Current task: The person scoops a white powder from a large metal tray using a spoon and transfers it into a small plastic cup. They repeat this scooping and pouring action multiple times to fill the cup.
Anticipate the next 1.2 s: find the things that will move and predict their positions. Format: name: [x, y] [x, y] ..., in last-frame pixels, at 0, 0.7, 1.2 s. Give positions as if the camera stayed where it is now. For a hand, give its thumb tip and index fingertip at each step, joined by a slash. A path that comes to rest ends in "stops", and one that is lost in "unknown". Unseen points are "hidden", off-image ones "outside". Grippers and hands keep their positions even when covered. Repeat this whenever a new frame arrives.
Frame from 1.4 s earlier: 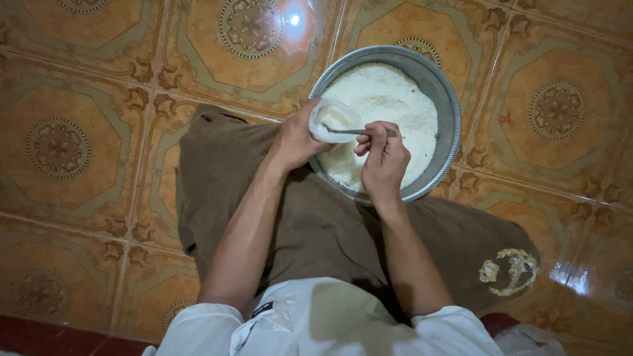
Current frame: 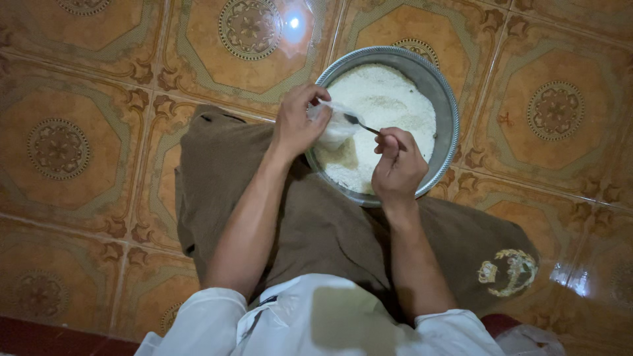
metal spoon: [370, 130] [353, 157] [355, 139]
left hand: [328, 109]/[327, 99] [329, 113]/[328, 104] [322, 126]/[339, 99]
right hand: [389, 133]/[384, 131] [354, 164]/[359, 158] [365, 150]/[366, 145]

